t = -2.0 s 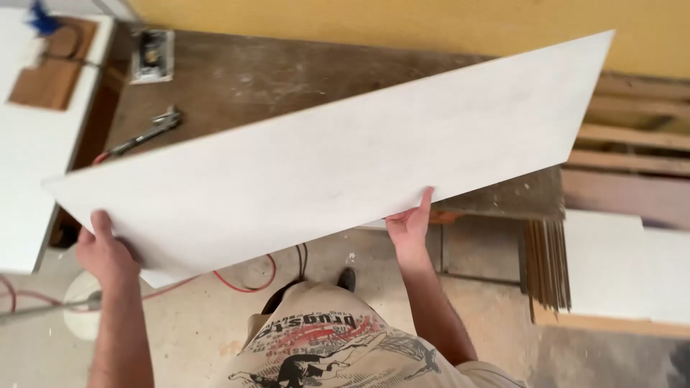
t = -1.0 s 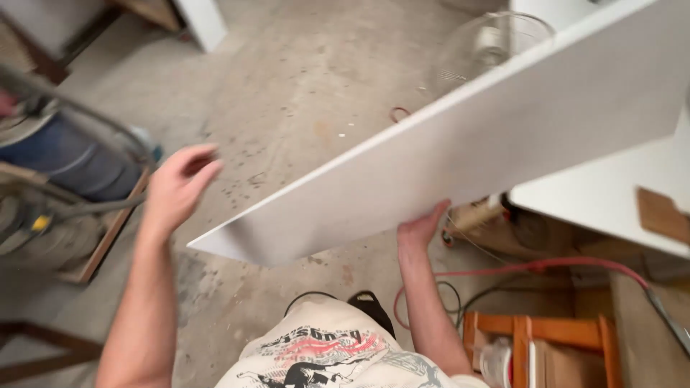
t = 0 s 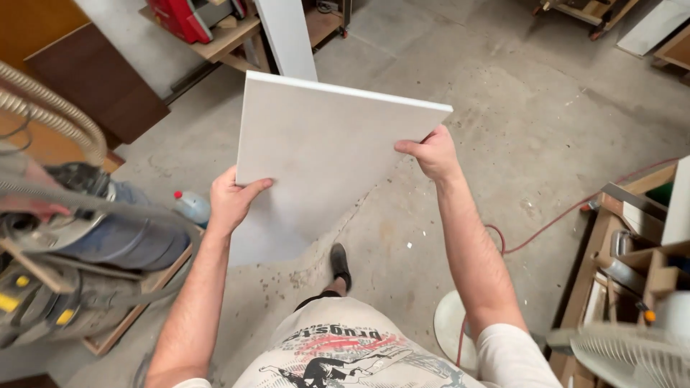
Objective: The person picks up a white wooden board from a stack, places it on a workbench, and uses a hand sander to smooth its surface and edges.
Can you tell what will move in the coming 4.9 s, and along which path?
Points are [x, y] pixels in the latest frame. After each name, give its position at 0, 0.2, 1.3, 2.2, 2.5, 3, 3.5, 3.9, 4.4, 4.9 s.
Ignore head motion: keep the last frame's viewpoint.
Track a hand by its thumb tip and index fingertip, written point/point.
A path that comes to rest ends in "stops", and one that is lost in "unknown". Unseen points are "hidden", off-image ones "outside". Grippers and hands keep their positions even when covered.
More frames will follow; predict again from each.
long white board: [313, 162] [315, 137] [365, 27] [297, 17] [294, 23] [292, 25] [290, 25] [280, 25] [280, 25] hidden
left hand: [274, 183]/[259, 177] [279, 129]/[266, 124] outside outside outside outside outside outside outside outside
right hand: [391, 148]/[403, 119] [381, 93]/[389, 78] outside outside outside outside outside outside outside outside

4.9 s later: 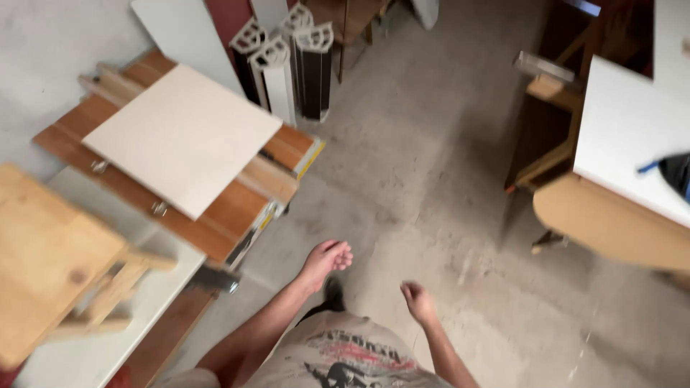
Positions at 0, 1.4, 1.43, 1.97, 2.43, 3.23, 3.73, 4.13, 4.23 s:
long white board: [270, 13] [270, 13] [270, 13] outside outside outside hidden hidden hidden
left hand: [344, 243]/[349, 251] outside outside outside outside outside outside outside outside
right hand: [402, 285]/[402, 286] outside outside outside outside outside unknown

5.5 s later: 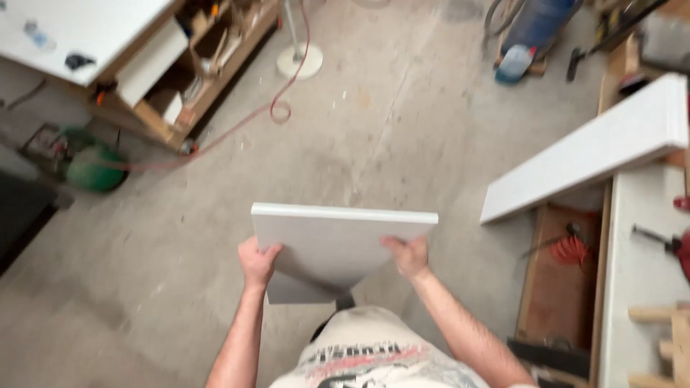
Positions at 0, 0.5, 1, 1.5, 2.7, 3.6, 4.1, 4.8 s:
long white board: [329, 250] [359, 67] outside outside outside outside outside outside
left hand: [283, 235]/[270, 244] [319, 90]/[310, 96] outside outside outside outside outside outside
right hand: [385, 236]/[400, 212] [400, 60]/[402, 57] outside outside outside outside outside outside

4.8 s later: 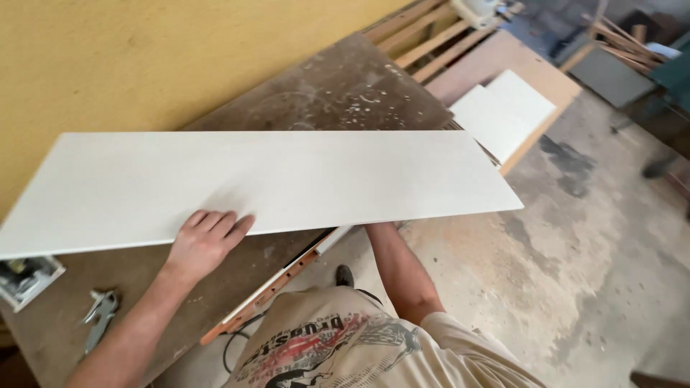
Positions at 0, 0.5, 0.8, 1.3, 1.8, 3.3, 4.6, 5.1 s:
long white board: [270, 185] [308, 173] [300, 176] [293, 180] [281, 182] [316, 185] hidden hidden
hand sander with black handle: [24, 278] [24, 278] [24, 278] [24, 278] [24, 278] [456, 204] [463, 223] [457, 182]
left hand: [241, 224]/[244, 222] [245, 219]/[246, 215] [237, 215]/[236, 213] [228, 207]/[229, 209] [231, 221]/[234, 220] [465, 240]/[471, 225] unknown
right hand: [398, 197]/[361, 193] [403, 213]/[368, 211] [403, 212]/[370, 209] [423, 210]/[391, 200] [422, 222]/[413, 222] [475, 212]/[473, 204] [468, 218]/[464, 223] [463, 179]/[462, 185]

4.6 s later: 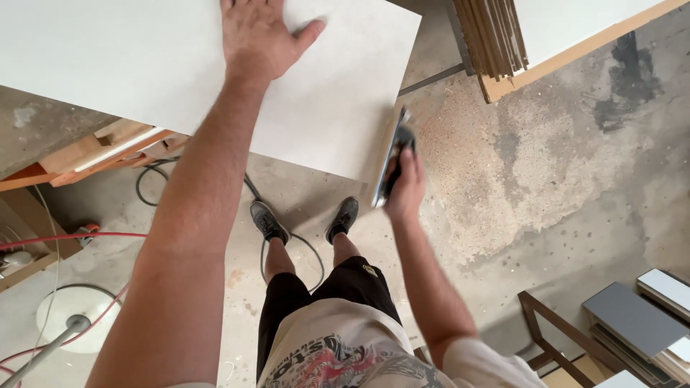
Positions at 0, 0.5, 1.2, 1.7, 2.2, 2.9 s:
long white board: hidden hidden [187, 57] [192, 49] [214, 33] [189, 21]
hand sander with black handle: [392, 157] [416, 82] [418, 78] [407, 84] [376, 199] [317, 126]
right hand: [402, 152]/[394, 159] [427, 80]/[420, 91] [428, 76]/[420, 87] [426, 85]/[414, 100] [398, 198]/[402, 199] [375, 125]/[353, 121]

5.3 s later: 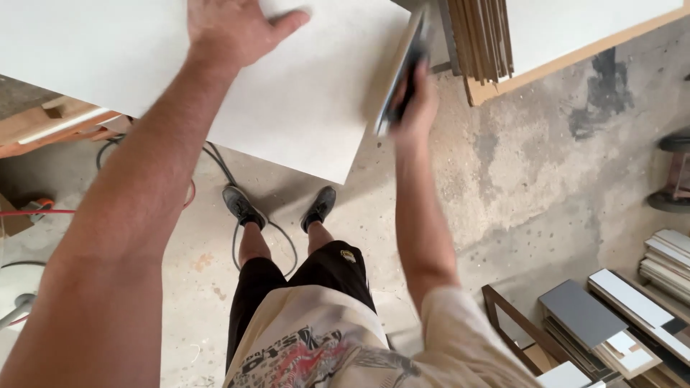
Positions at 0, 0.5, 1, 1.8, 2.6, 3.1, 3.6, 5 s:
long white board: [183, 65] hidden hidden [233, 25] [222, 21] [210, 14] [218, 17] [232, 27]
hand sander with black handle: [404, 71] [378, 138] [375, 226] [369, 159] [377, 176] [355, 194] [361, 173] [389, 195]
right hand: [415, 87]/[408, 105] [403, 111]/[395, 137] [391, 209]/[381, 222] [355, 162]/[351, 160] [372, 177]/[368, 174] [364, 179]/[357, 185] [372, 160]/[358, 162] [377, 191]/[379, 197]

